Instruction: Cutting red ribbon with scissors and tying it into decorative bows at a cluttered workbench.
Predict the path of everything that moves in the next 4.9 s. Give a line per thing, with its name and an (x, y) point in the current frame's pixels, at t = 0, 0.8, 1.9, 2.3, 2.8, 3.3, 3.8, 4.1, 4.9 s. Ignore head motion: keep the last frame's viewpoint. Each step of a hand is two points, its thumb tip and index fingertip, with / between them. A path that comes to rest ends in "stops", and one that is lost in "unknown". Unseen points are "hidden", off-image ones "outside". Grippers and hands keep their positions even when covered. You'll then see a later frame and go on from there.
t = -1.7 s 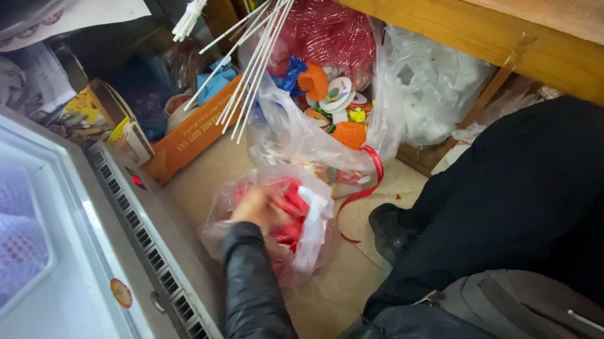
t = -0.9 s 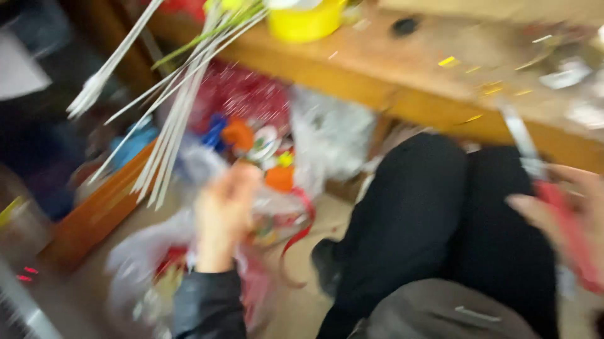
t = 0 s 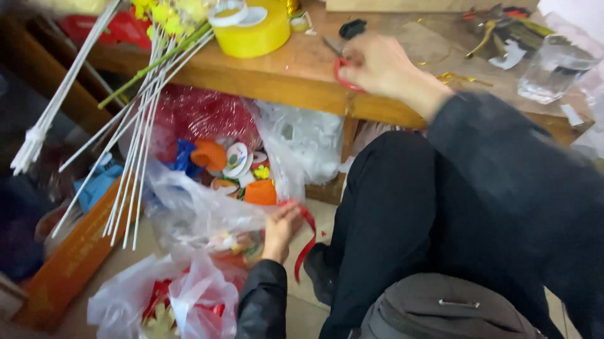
red-handled scissors: (347, 66) (376, 62) stops
red printed ribbon: (310, 226) (581, 215) (503, 187) (457, 170) (466, 184) (470, 185) (465, 184) (463, 183) (471, 198)
left hand: (300, 210)/(299, 202) (459, 185)/(463, 156) (493, 203)/(470, 174) (434, 164)/(435, 160) (447, 191)/(443, 179) (446, 192)/(440, 177) (445, 191)/(448, 181) (441, 193)/(453, 177) (447, 204)/(469, 186)
right hand: (345, 71)/(351, 66) (562, 147)/(524, 168) (487, 129)/(484, 137) (456, 188)/(453, 181) (456, 183)/(454, 175) (453, 183)/(471, 148) (451, 184)/(454, 175) (448, 192)/(446, 187) (442, 200)/(439, 192)

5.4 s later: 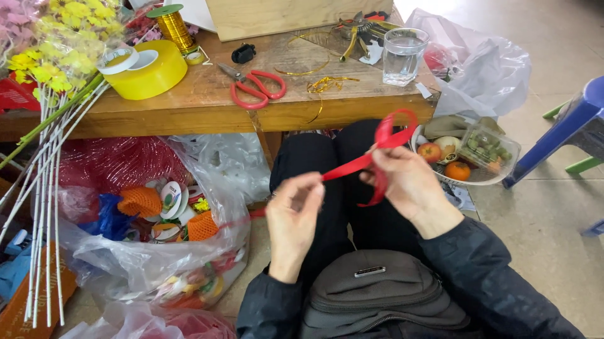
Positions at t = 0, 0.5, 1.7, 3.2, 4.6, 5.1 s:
red printed ribbon: (379, 155) (425, 133) (327, 230) (332, 193) (331, 192) (369, 199)
left hand: (320, 188)/(320, 177) (304, 187)/(305, 172) (346, 191)/(358, 202) (305, 196)/(298, 188) (322, 209)/(316, 181) (320, 204)/(330, 186)
right hand: (372, 153)/(373, 152) (434, 128)/(441, 127) (314, 261)/(306, 262) (328, 193)/(325, 190) (322, 198)/(321, 189) (378, 182)/(372, 190)

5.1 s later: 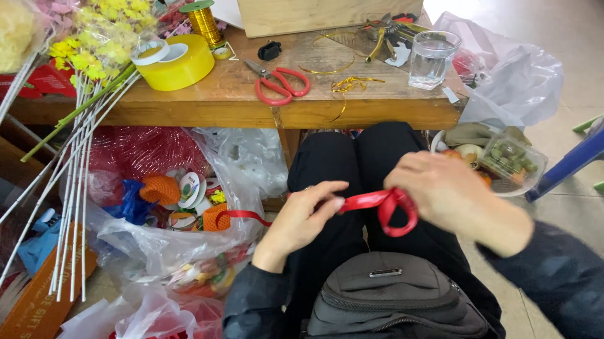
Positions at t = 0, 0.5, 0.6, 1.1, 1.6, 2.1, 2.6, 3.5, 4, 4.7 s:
red printed ribbon: (389, 201) (370, 186) (363, 189) (350, 193) (348, 194) (381, 167) (400, 165) (398, 184) (358, 203) (349, 202)
left hand: (338, 202)/(350, 185) (331, 199)/(332, 179) (332, 203)/(332, 181) (342, 208)/(338, 182) (339, 205)/(341, 180) (327, 210)/(335, 209) (271, 192)/(282, 181) (276, 163)/(282, 152) (326, 201)/(324, 188) (344, 212)/(337, 188)
right hand: (399, 184)/(392, 191) (366, 199)/(360, 187) (356, 200)/(351, 188) (345, 202)/(340, 192) (343, 198)/(340, 185) (379, 165)/(382, 156) (404, 160)/(409, 150) (394, 180)/(399, 169) (350, 207)/(349, 193) (346, 205)/(339, 193)

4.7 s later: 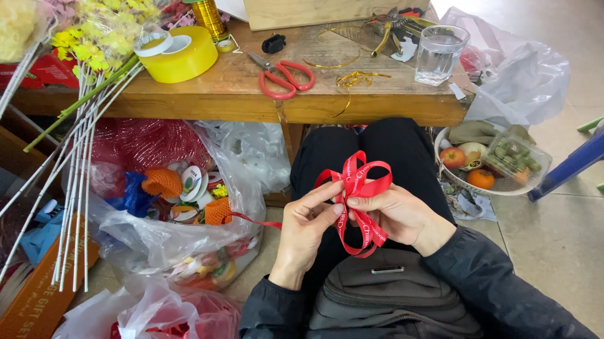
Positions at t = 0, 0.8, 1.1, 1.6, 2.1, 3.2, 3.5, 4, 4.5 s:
red printed ribbon: (351, 198) (384, 208) (418, 174) (361, 189) (346, 195) (405, 164) (434, 172) (359, 188) (347, 197)
left hand: (346, 207)/(339, 183) (336, 181)/(344, 167) (328, 194)/(332, 182) (330, 209)/(328, 184) (335, 206)/(330, 179) (305, 195)/(309, 187) (266, 185)/(267, 185) (309, 179)/(299, 171) (323, 203)/(319, 178)
right hand: (348, 200)/(341, 189) (419, 183)/(380, 179) (452, 167)/(430, 159) (351, 194)/(348, 180) (341, 200)/(339, 181) (409, 167)/(406, 146) (439, 170)/(447, 151) (359, 189)/(352, 167) (340, 201)/(336, 182)

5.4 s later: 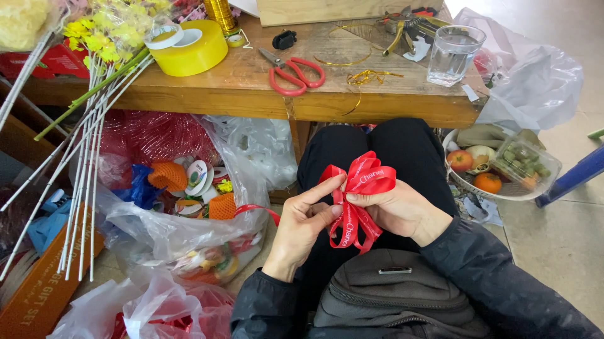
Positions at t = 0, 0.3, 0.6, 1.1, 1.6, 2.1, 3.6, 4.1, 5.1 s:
red printed ribbon: (351, 196) (351, 196) (352, 194) (433, 175) (387, 186) (361, 199) (405, 165) (365, 191) (350, 201)
left hand: (341, 207)/(337, 177) (340, 208)/(337, 179) (323, 207)/(333, 180) (336, 209)/(352, 188) (333, 203)/(332, 184) (335, 208)/(330, 182) (277, 196)/(285, 189) (314, 180)/(295, 164) (336, 207)/(334, 182)
right hand: (346, 200)/(344, 181) (348, 198)/(345, 179) (363, 191)/(353, 176) (463, 160)/(429, 143) (384, 188)/(373, 171) (352, 202)/(350, 185) (405, 167)/(410, 157) (364, 195)/(358, 174) (343, 205)/(338, 179)

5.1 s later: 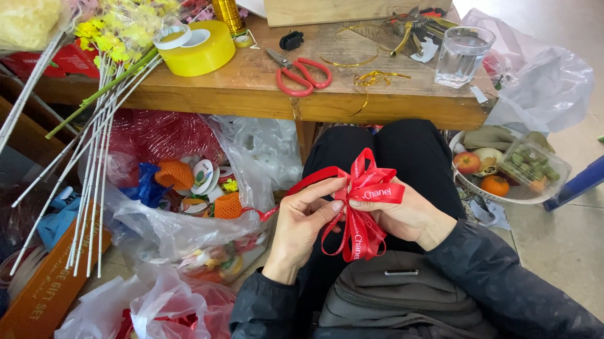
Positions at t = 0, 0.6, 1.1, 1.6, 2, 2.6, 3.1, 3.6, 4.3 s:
red printed ribbon: (356, 200) (355, 200) (352, 194) (358, 195) (334, 187) (285, 187) (278, 188) (342, 185) (359, 194)
gold twist tie: (351, 64) (351, 64) (351, 64) (351, 64) (351, 64) (351, 64) (345, 22) (403, 181) (402, 190)
left hand: (342, 205)/(340, 181) (342, 204)/(340, 178) (337, 194)/(335, 184) (362, 197)/(356, 194) (329, 188)/(329, 188) (278, 187)/(280, 192) (272, 189)/(272, 193) (337, 186)/(335, 187) (358, 196)/(354, 195)
right hand: (349, 203)/(344, 178) (352, 201)/(347, 180) (352, 196)/(350, 174) (356, 200)/(359, 177) (342, 186)/(341, 154) (376, 57)/(360, 58) (370, 31)/(375, 28) (428, 202)/(421, 195) (416, 200)/(413, 192)

